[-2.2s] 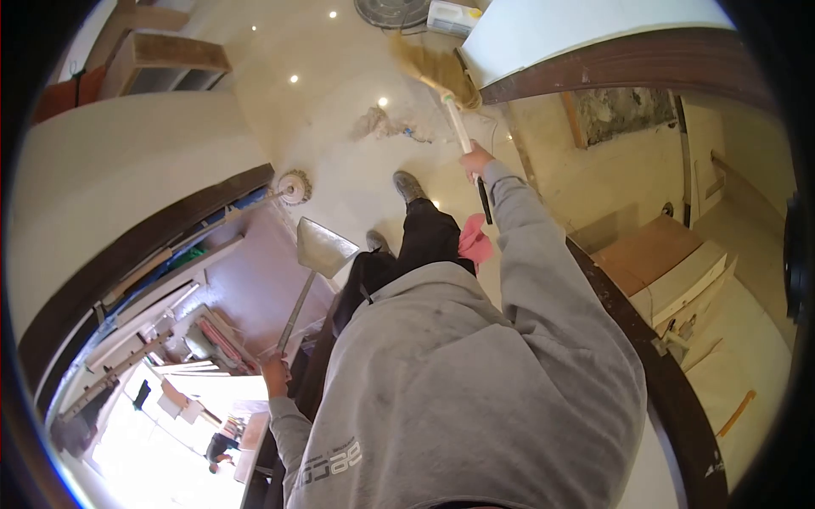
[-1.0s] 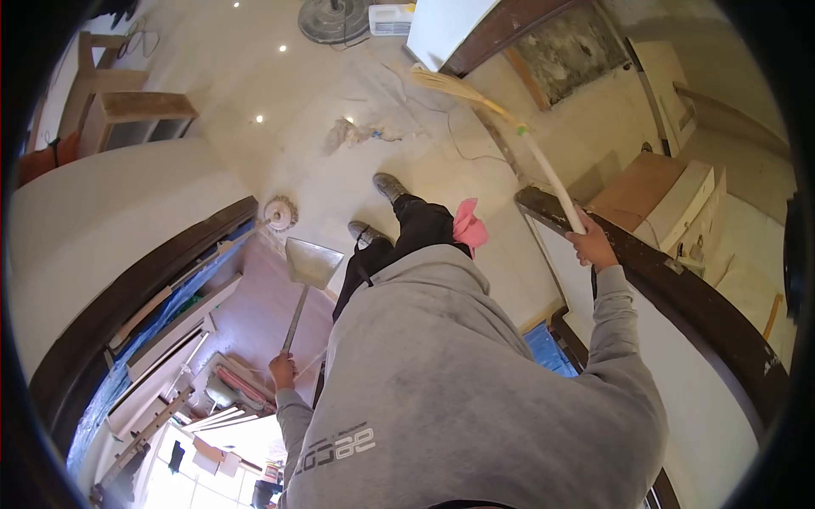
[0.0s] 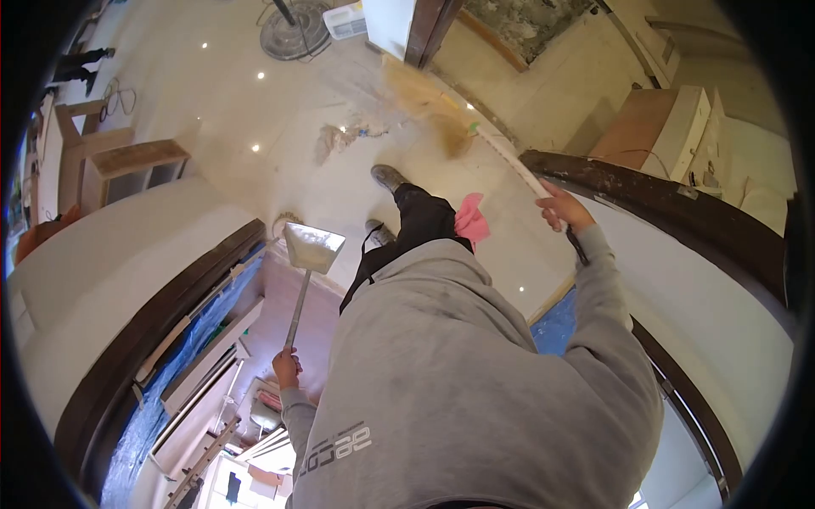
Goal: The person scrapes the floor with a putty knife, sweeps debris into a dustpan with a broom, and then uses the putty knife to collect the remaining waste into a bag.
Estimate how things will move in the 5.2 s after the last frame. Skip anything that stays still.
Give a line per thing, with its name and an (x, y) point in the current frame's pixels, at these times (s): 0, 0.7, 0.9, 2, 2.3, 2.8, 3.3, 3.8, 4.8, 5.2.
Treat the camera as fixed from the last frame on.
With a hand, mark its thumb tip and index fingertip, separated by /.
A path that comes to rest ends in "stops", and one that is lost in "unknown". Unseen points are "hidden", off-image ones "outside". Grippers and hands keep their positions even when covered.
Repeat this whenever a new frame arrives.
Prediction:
straw broom with white handle: (466, 125) (502, 93) (471, 116) (453, 114) (481, 139) (482, 234) (405, 273) (400, 272) (450, 268) (434, 268)
long-handled metal dustpan: (312, 252) (312, 287) (307, 277) (304, 263) (299, 261) (320, 265) (330, 272) (365, 305) (360, 283) (360, 283)
left hand: (286, 345)/(296, 351) (282, 368)/(289, 371) (277, 366)/(283, 370) (281, 353)/(288, 358) (298, 351)/(298, 352) (308, 337)/(308, 337) (315, 328)/(318, 328) (356, 358)/(359, 356) (308, 317)/(312, 301) (187, 321)/(199, 266)
right hand: (540, 204)/(541, 182) (500, 140)/(502, 135) (500, 164)/(498, 160) (477, 164)/(476, 160) (533, 222)/(527, 202) (572, 351)/(573, 321) (531, 333)/(534, 311) (508, 311)/(499, 283) (547, 297)/(543, 291) (538, 309)/(535, 299)

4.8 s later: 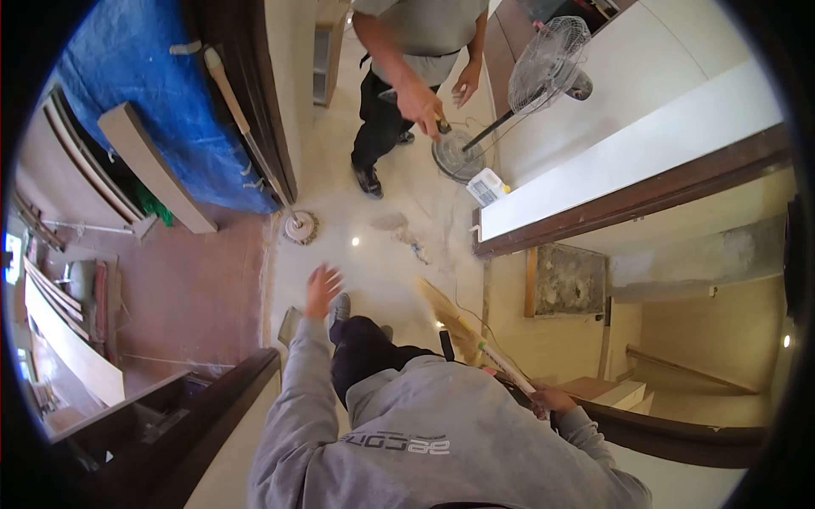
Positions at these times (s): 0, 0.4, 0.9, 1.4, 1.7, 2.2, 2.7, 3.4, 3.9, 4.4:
straw broom with white handle: (474, 338) (459, 332) (439, 315) (432, 292) (421, 287) (413, 295) (412, 288) (491, 359) (500, 425) (487, 364)
putty knife with black handle: hidden hidden (474, 74) (474, 74) (406, 140) (378, 187) (318, 264) (349, 336) (412, 316) (385, 317)
left hand: (322, 266)/(328, 265) (374, 123)/(407, 136) (357, 111)/(406, 116) (368, 93)/(419, 100) (392, 97)/(427, 101) (363, 124)/(382, 128) (329, 260)/(324, 267) (344, 341)/(334, 337) (397, 322)/(387, 316) (361, 328)/(349, 322)
right hand: (532, 395)/(526, 393) (503, 415)/(502, 408) (469, 416)/(466, 414) (472, 396)/(468, 392) (456, 379)/(456, 373) (461, 397)/(463, 390) (473, 393)/(474, 383) (502, 431)/(498, 432) (501, 485)/(500, 490) (455, 386)/(456, 384)

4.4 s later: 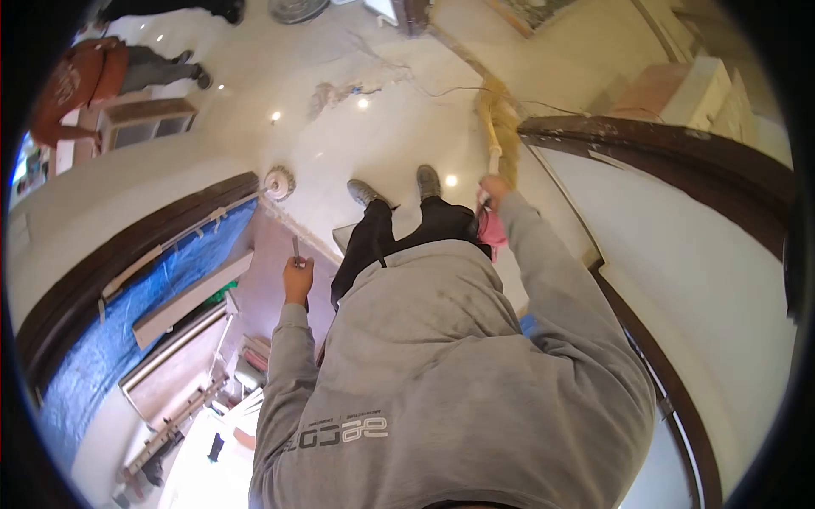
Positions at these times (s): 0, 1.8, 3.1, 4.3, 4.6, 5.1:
straw broom with white handle: (495, 143) (329, 84) (311, 34) (314, 37) (335, 46) (310, 67)
putty knife with black handle: (297, 252) (284, 332) (332, 312) (325, 331) (341, 316) (363, 339)
left hand: (312, 259)/(304, 263) (312, 337)/(316, 342) (366, 309)/(371, 319) (352, 322)/(357, 329) (372, 308)/(378, 316) (390, 329)/(397, 335)
right hand: (481, 193)/(479, 190) (311, 134)/(312, 132) (362, 47)/(363, 46) (369, 32)/(370, 36) (378, 48)/(379, 48) (298, 85)/(300, 84)

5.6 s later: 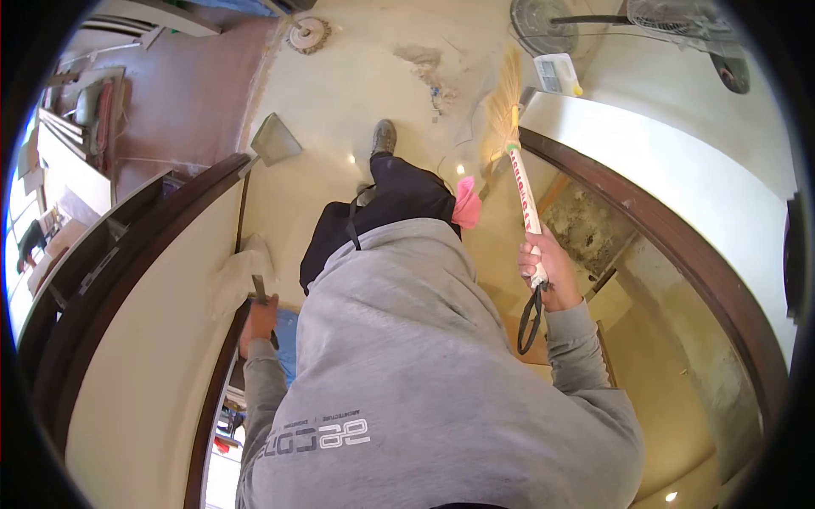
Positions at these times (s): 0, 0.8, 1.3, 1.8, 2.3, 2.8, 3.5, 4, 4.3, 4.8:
straw broom with white handle: (512, 143) (489, 208) (485, 228) (409, 148) (429, 145) (420, 131) (381, 325) (382, 259) (389, 221) (421, 191)
putty knife with black handle: (262, 296) (319, 384) (336, 362) (336, 382) (315, 363) (212, 325) (182, 271) (171, 279) (169, 284) (191, 290)
left hand: (271, 295)/(269, 301) (328, 378)/(331, 387) (347, 356)/(348, 363) (344, 377)/(345, 384) (323, 358)/(326, 363) (223, 320)/(224, 326) (193, 275)/(188, 276) (183, 282)/(177, 283) (180, 286)/(175, 288) (201, 293)/(196, 297)
right hand: (530, 234)/(529, 227) (521, 267)/(520, 265) (495, 251)/(499, 255) (424, 104)/(419, 104) (496, 195)/(491, 199) (431, 136)/(434, 136) (364, 389)/(368, 377) (359, 273)/(359, 275) (386, 276)/(385, 279) (403, 212)/(404, 216)

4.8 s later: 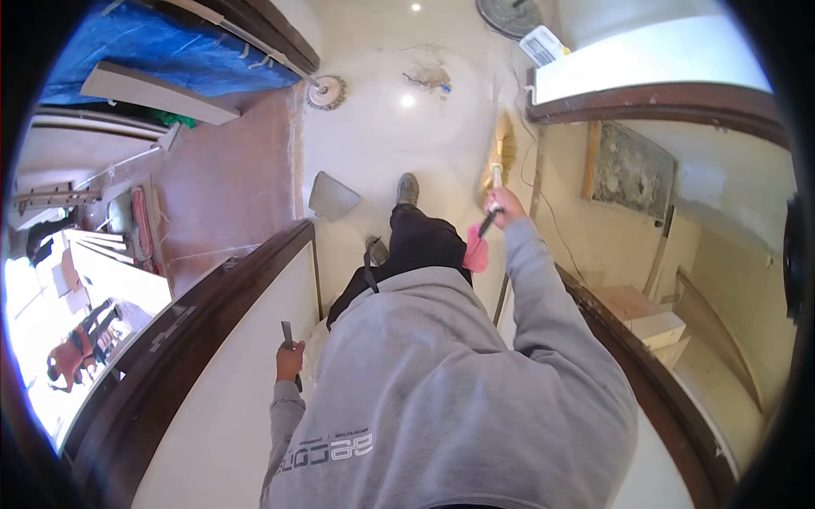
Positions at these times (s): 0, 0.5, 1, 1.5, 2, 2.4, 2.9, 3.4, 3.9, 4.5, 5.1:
straw broom with white handle: (498, 163) (448, 89) (469, 14) outside (419, 46) (451, 48) (428, 55) (435, 74) (467, 65) (462, 92) (521, 91)
long-handled metal dustpan: (330, 197) (330, 197) (330, 197) (330, 197) (330, 197) (330, 197) (330, 197) (330, 197) (328, 199) (377, 154) (402, 132)
putty knife with black handle: (289, 342) (281, 334) (276, 268) (246, 208) (284, 217) (379, 297) (347, 278) (304, 256) (324, 220) (362, 178) (402, 134)
left hand: (301, 342)/(297, 349) (295, 330)/(290, 334) (282, 271)/(285, 281) (254, 209)/(256, 217) (290, 204)/(290, 214) (379, 283)/(383, 290) (356, 269)/(361, 276) (323, 246)/(318, 241) (319, 206)/(319, 211) (362, 165)/(361, 168) (427, 125)/(426, 126)
right hand: (491, 189)/(493, 192) (484, 122)/(491, 126) (503, 75)/(503, 71) (408, 9)/(410, 2) (484, 89)/(472, 73) (540, 88)/(521, 70) (495, 82)/(482, 69) (531, 101)/(515, 82) (540, 139)/(539, 118) (497, 170)/(493, 148) (525, 164)/(535, 146)

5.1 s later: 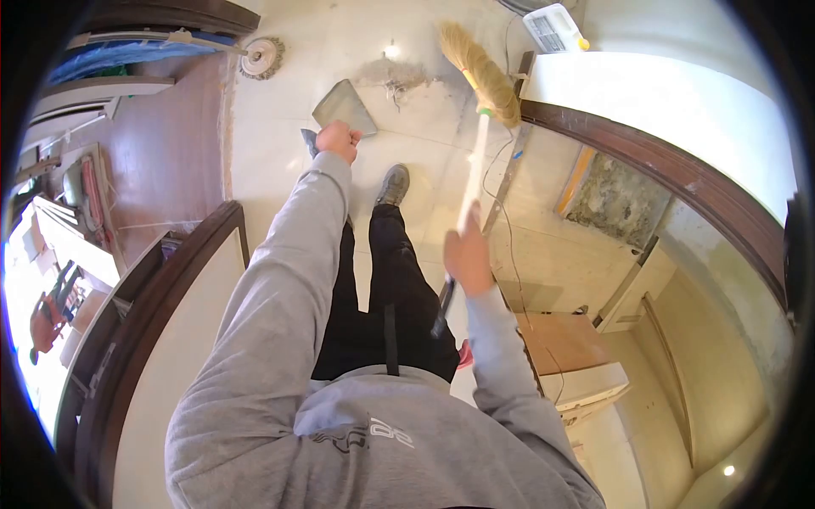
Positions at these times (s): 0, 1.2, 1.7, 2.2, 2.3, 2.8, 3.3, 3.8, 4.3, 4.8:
straw broom with white handle: (485, 109) (420, 144) (457, 126) (370, 154) (365, 164) (421, 112) (363, 190) (391, 133) (339, 213) (360, 233)
long-handled metal dustpan: (344, 111) (338, 104) (344, 107) (340, 119) (339, 121) (335, 134) (311, 151) (312, 166) (301, 178) (299, 187)
putty knife with black handle: (312, 143) (330, 130) (313, 138) (315, 138) (309, 142) (288, 174) (290, 185) (265, 227) (268, 228) (248, 256)
left hand: (348, 129)/(347, 132) (368, 115)/(367, 116) (348, 121)/(349, 119) (348, 120)/(349, 122) (346, 128)/(343, 130) (314, 158)/(312, 156) (316, 166)/(314, 164) (282, 220)/(278, 211) (287, 213)/(285, 212) (265, 248)/(261, 241)
right hand: (456, 233)/(482, 203) (424, 271)/(440, 236) (491, 298)/(502, 267) (399, 280)/(408, 244) (415, 298)/(420, 261) (441, 266)/(454, 226) (426, 318)/(431, 282) (444, 287)/(452, 247) (390, 322)/(392, 288) (400, 369)/(413, 341)

